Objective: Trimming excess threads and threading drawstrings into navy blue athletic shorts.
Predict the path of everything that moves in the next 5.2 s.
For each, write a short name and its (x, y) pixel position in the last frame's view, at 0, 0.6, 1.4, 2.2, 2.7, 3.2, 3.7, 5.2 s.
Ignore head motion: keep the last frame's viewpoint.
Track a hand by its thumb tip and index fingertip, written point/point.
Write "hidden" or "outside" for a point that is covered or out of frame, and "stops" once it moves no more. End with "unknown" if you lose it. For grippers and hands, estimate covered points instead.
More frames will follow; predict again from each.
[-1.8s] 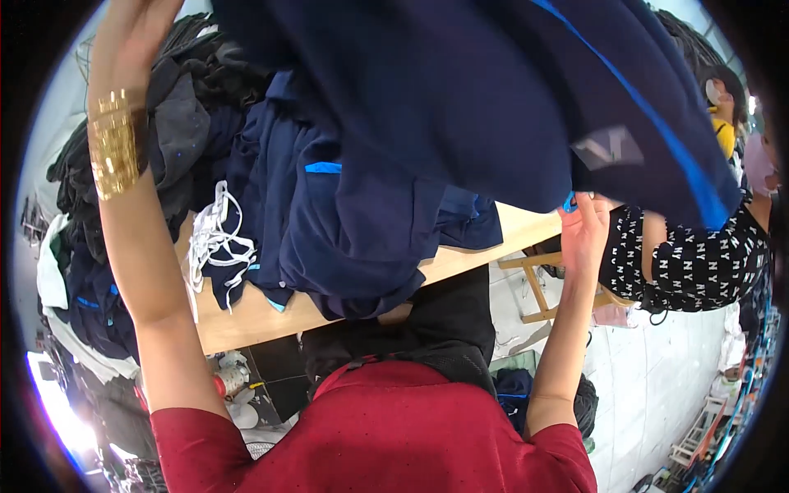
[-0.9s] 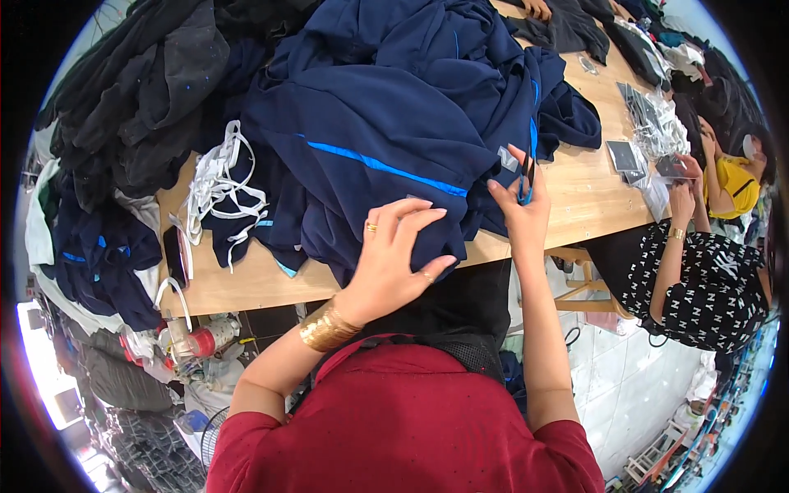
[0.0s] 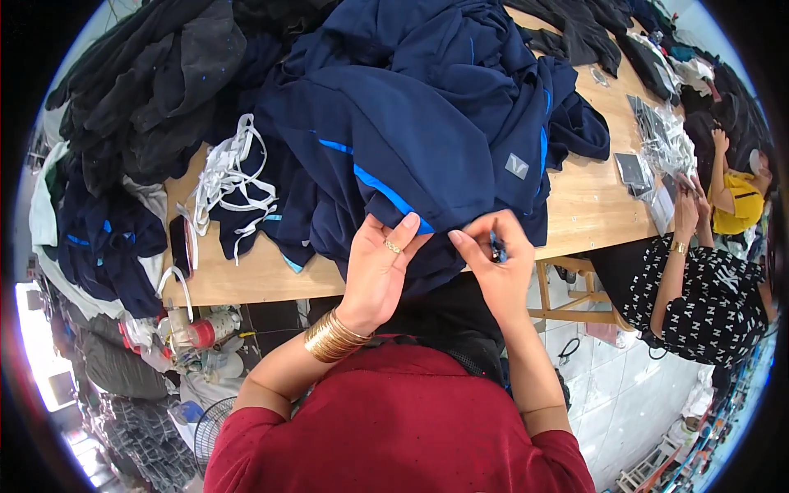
navy shorts with blue stripes: (413, 160) (416, 167) (373, 185) (384, 179) (393, 191) (381, 181) (359, 177) (375, 170)
blue thread snips: (497, 246) (487, 231) (435, 161) (490, 235) (560, 213) (558, 197) (501, 225) (501, 225)
left hand: (410, 216)/(412, 198) (373, 214)/(385, 211) (373, 217)/(397, 217) (399, 210)/(409, 222) (367, 211)/(373, 220) (376, 208)/(387, 218) (364, 208)/(378, 218) (365, 298)/(368, 295)
right hand: (452, 233)/(463, 229) (446, 229)/(449, 212) (412, 169)/(414, 160) (455, 226)/(460, 215) (555, 221)/(569, 207) (550, 192)/(562, 175) (393, 218)/(383, 204) (407, 242)/(397, 256)

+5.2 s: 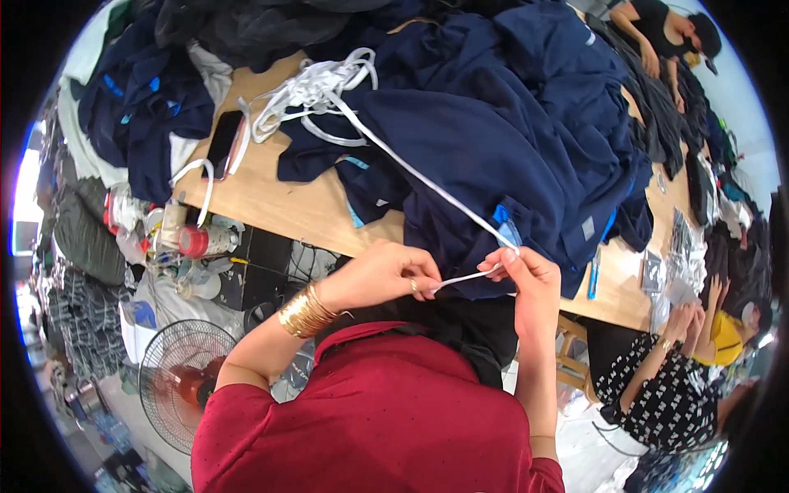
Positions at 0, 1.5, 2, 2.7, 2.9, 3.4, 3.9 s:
blue thread snips: (593, 274) hidden (341, 253) (335, 211) stops
short white drawstring piece: (469, 276) (321, 276) (319, 260) (380, 244) (437, 269) (487, 272) (569, 287)
left hand: (436, 283)/(435, 281) (318, 261)/(332, 264) (317, 266)/(329, 268) (367, 247)/(380, 255) (426, 272)/(432, 283) (484, 262)/(487, 267) (483, 212)/(483, 206)
right hand: (505, 251)/(488, 258) (358, 255)/(367, 279) (327, 242)/(348, 265) (388, 221)/(380, 222) (477, 242)/(465, 237) (510, 277)/(515, 267) (626, 276)/(618, 278)

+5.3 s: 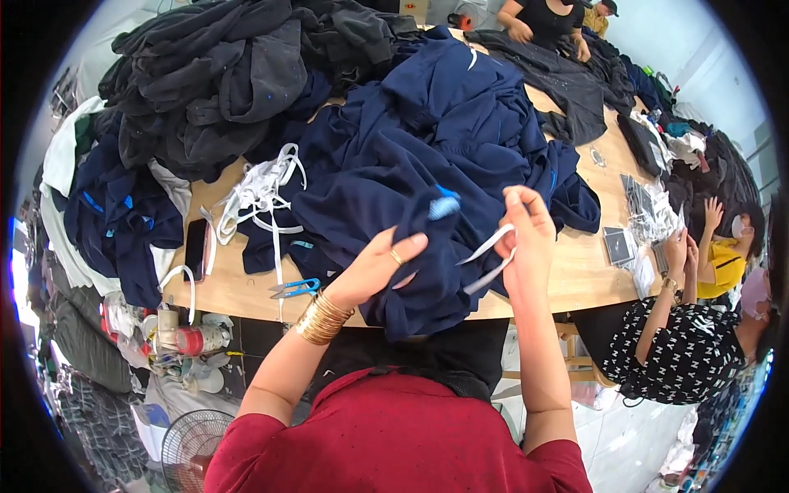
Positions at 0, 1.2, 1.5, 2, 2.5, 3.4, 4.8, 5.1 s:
short white drawstring piece: (496, 246) (414, 257) (415, 265) (431, 261) (434, 207) (443, 289) (428, 295) (422, 290)
left hand: (422, 234)/(425, 249) (405, 226)/(407, 220) (409, 233)/(411, 216) (407, 232)/(404, 212) (411, 231)/(410, 210) (419, 251)/(407, 238) (413, 264)/(408, 252) (415, 269)/(415, 259)
right hand: (510, 192)/(506, 193) (428, 248)/(430, 244) (425, 252)/(424, 244) (436, 244)/(431, 253) (436, 237)/(434, 237) (434, 252)/(441, 263) (429, 306)/(440, 302) (428, 264)/(432, 263)

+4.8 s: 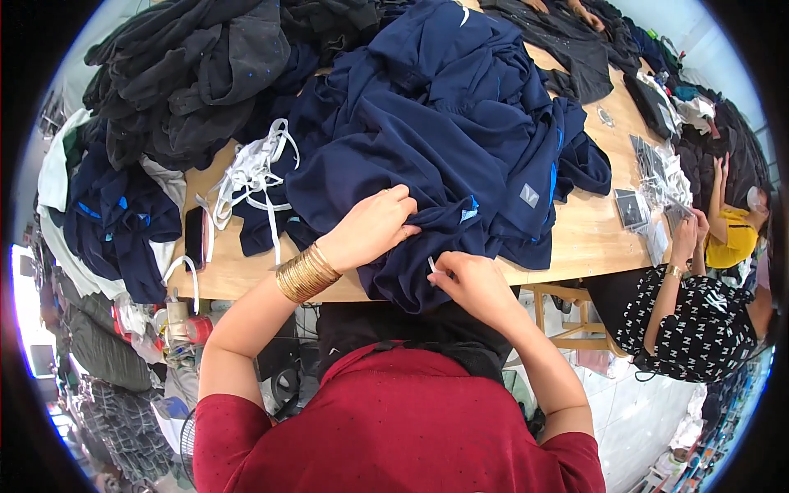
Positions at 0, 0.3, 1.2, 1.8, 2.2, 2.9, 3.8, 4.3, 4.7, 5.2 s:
navy shorts with blue stripes: (407, 203) (409, 201) (398, 202) (400, 196) (401, 191) (400, 192) (383, 194) (391, 193) stops
short white drawstring piece: (432, 265) (424, 260) (398, 243) (387, 219) (391, 220) (408, 231) (411, 234) (394, 219) (393, 231) (390, 231)
left hand: (414, 232)/(407, 220) (416, 237)/(415, 227) (408, 245)/(414, 246) (391, 230)/(403, 236) (397, 230)/(407, 237) (411, 242)/(415, 246) (406, 238)/(413, 236) (405, 249)/(407, 252) (402, 252)/(403, 258) (397, 255)/(397, 265)
right hand: (433, 276)/(444, 271) (428, 231)/(433, 230) (402, 235)/(405, 252) (418, 237)/(406, 230) (419, 237)/(401, 221) (422, 242)/(430, 243) (390, 270)/(405, 286) (423, 215)/(410, 207) (418, 253)/(414, 245) (409, 268)/(409, 260)

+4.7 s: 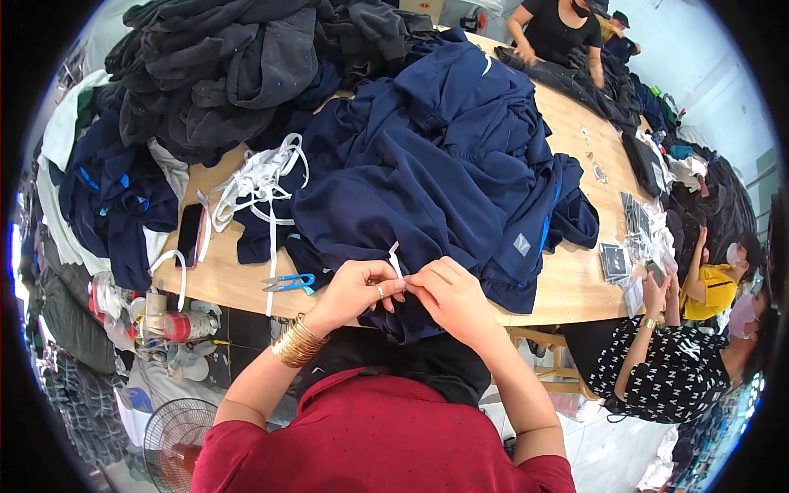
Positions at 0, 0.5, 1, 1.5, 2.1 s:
short white drawstring piece: (396, 263) (393, 262) (404, 271) (410, 271) (416, 268)
left hand: (401, 283)/(401, 289) (396, 285)/(394, 295) (402, 291)/(400, 292) (408, 287)/(406, 284) (414, 278)/(417, 279)
right hand: (417, 286)/(415, 278) (406, 299)/(408, 292) (414, 298)/(416, 292) (421, 291)/(424, 286) (426, 285)/(430, 282)

